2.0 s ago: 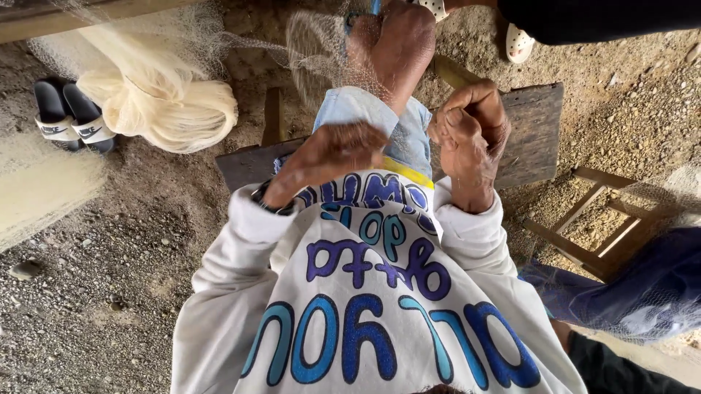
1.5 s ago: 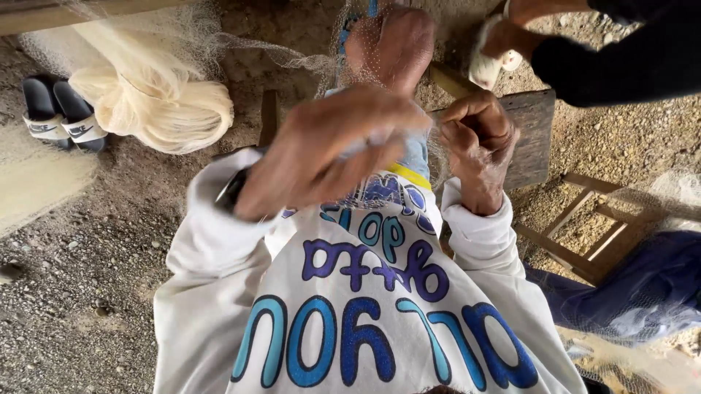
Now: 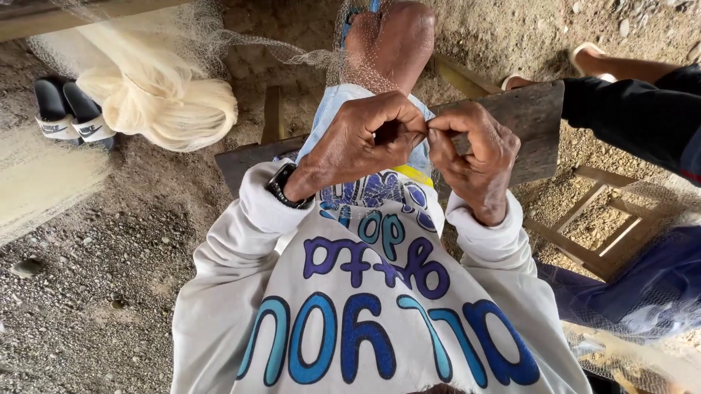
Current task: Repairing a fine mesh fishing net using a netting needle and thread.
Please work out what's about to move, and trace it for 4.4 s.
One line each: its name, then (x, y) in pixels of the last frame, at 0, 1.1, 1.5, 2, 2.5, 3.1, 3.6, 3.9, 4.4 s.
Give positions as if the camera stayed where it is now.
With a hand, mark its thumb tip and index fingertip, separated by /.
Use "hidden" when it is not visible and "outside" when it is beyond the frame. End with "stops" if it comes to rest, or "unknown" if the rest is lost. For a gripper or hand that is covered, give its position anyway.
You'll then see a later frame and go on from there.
left hand: (414, 133)/(420, 136) (414, 124)/(417, 128) (418, 131)/(420, 133) (430, 157)/(437, 159) (422, 132)/(436, 132) (423, 134)/(428, 136) (429, 147)/(439, 148) (421, 129)/(438, 128) (424, 128)/(426, 131)
right hand: (438, 122)/(434, 126) (442, 136)/(437, 120) (441, 135)/(441, 132) (451, 142)/(450, 145) (457, 139)/(450, 133) (437, 135)/(437, 129) (456, 125)/(449, 137) (467, 131)/(462, 126) (448, 143)/(446, 129)

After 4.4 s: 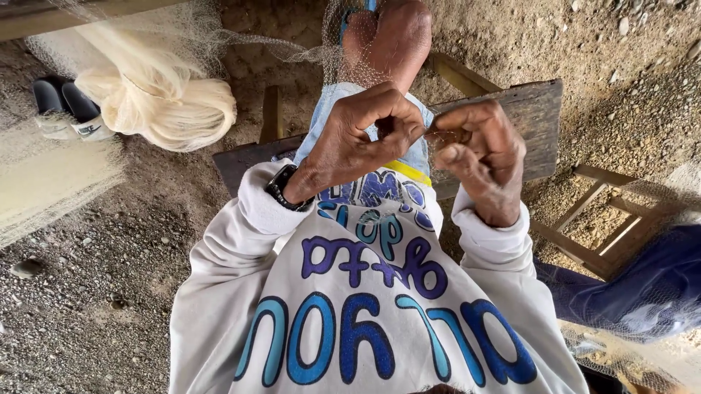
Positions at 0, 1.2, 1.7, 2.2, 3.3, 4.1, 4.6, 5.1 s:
fine translucent mesh fishing net: (380, 82) (381, 89) (374, 84) (373, 82) (374, 87) (365, 90) stops
left hand: (420, 126)/(422, 128) (419, 131)/(434, 137) (424, 129)/(425, 133) (418, 130)/(419, 132) (419, 128)/(432, 132) (425, 141)/(429, 144) (426, 141)/(435, 138) (418, 138)/(422, 138)
right hand: (445, 141)/(444, 126) (454, 138)/(451, 133) (435, 142)/(441, 124) (434, 134)/(435, 131) (462, 132)/(459, 131) (441, 134)/(438, 130) (446, 136)/(443, 130) (449, 148)/(447, 121)

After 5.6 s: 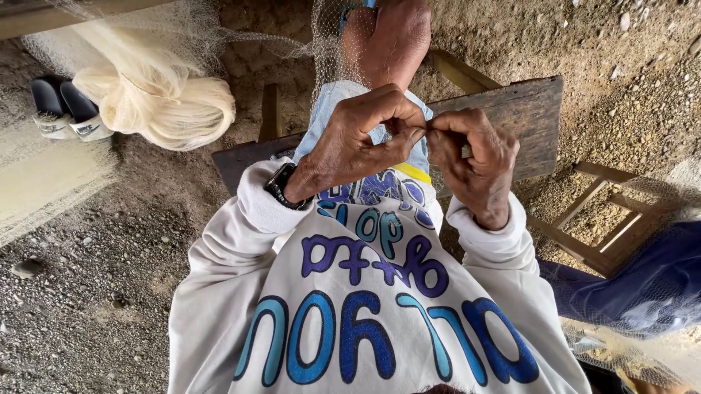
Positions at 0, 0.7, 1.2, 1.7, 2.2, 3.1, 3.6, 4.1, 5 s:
right hand: (436, 127)/(434, 122) (448, 122)/(441, 124) (464, 130)/(451, 124) (468, 121)/(448, 126) (438, 133)/(438, 130) (445, 125)/(445, 123) (462, 117)/(455, 128) (434, 143)/(435, 132) (506, 100)/(495, 100)

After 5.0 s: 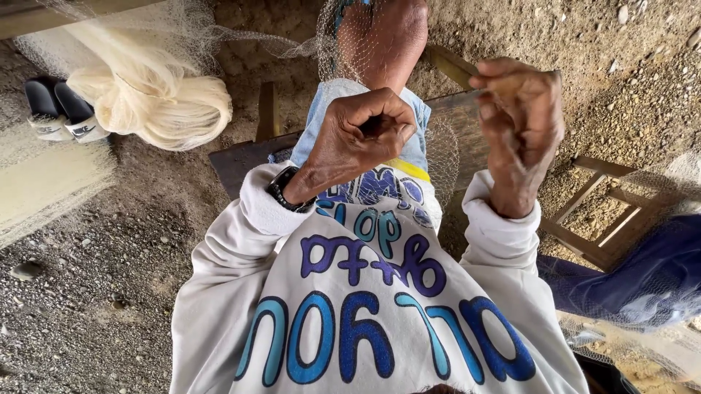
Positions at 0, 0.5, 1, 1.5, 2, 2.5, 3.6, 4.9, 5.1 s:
fine translucent mesh fishing net: (364, 83) (361, 79) (358, 83) (360, 83) (359, 77) (357, 81) (386, 95) (478, 167) (512, 158)
left hand: (399, 126)/(404, 139) (407, 122)/(418, 124) (413, 124)/(417, 129) (421, 135)/(429, 136) (409, 116)/(429, 114) (419, 133)/(417, 134) (441, 154)/(448, 145) (379, 115)/(386, 114) (371, 117)/(374, 121)
right hand: (500, 97)/(490, 98) (412, 145)/(413, 140) (434, 130)/(432, 124) (435, 123)/(435, 128) (458, 124)/(449, 123) (449, 137)/(444, 123) (487, 155)/(479, 155) (639, 143)/(628, 176) (637, 145)/(630, 158)

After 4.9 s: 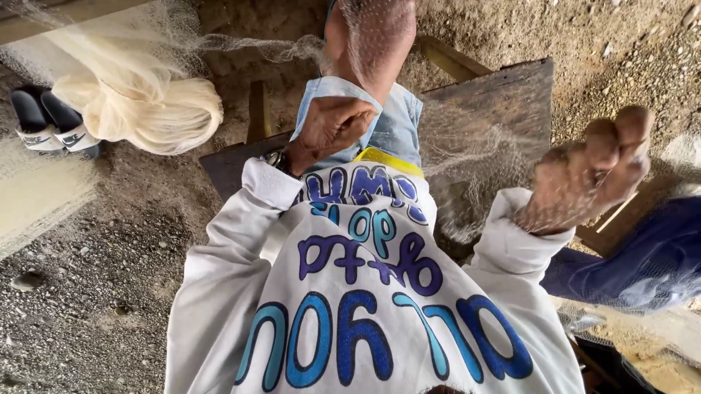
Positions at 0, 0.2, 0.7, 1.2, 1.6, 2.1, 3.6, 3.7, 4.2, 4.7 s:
fine translucent mesh fishing net: (471, 164) (506, 153) (473, 144) (476, 140) (461, 136) (443, 121) (365, 75) (366, 75) (346, 65) (340, 64)
left hand: (369, 113)/(377, 111) (362, 115)/(365, 119) (368, 108)/(384, 82) (504, 108)/(497, 130) (479, 127)/(485, 130) (459, 112)/(466, 114) (400, 125)/(410, 126) (401, 126)/(411, 130) (385, 114)/(400, 112) (388, 108)/(394, 113)
right hand: (635, 136)/(625, 170) (633, 137)/(627, 151) (557, 174)/(558, 159) (528, 157)/(586, 117) (505, 136)/(518, 108) (481, 135)/(488, 95) (419, 114)/(412, 118) (420, 114)/(410, 118) (427, 119)/(422, 117) (405, 132)/(405, 108)

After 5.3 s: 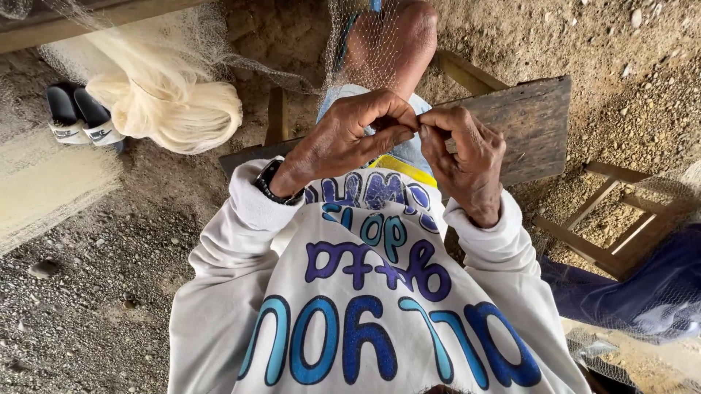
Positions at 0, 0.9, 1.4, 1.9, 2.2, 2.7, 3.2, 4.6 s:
fine translucent mesh fishing net: (372, 82) (361, 83) (358, 80) (373, 90) (375, 89) (354, 85) stops
left hand: (413, 126)/(417, 124) (407, 129)/(416, 123) (404, 125)/(407, 131) (408, 136)/(417, 136) (411, 141)/(421, 140) (403, 119)/(410, 123) (408, 133)/(412, 137) (406, 138)/(406, 143)
right hand: (427, 122)/(421, 119) (444, 135)/(435, 135) (419, 138)/(413, 131) (426, 128)/(423, 129) (429, 133)/(422, 133) (442, 139)/(432, 134) (427, 132)/(424, 125) (440, 142)/(437, 128)

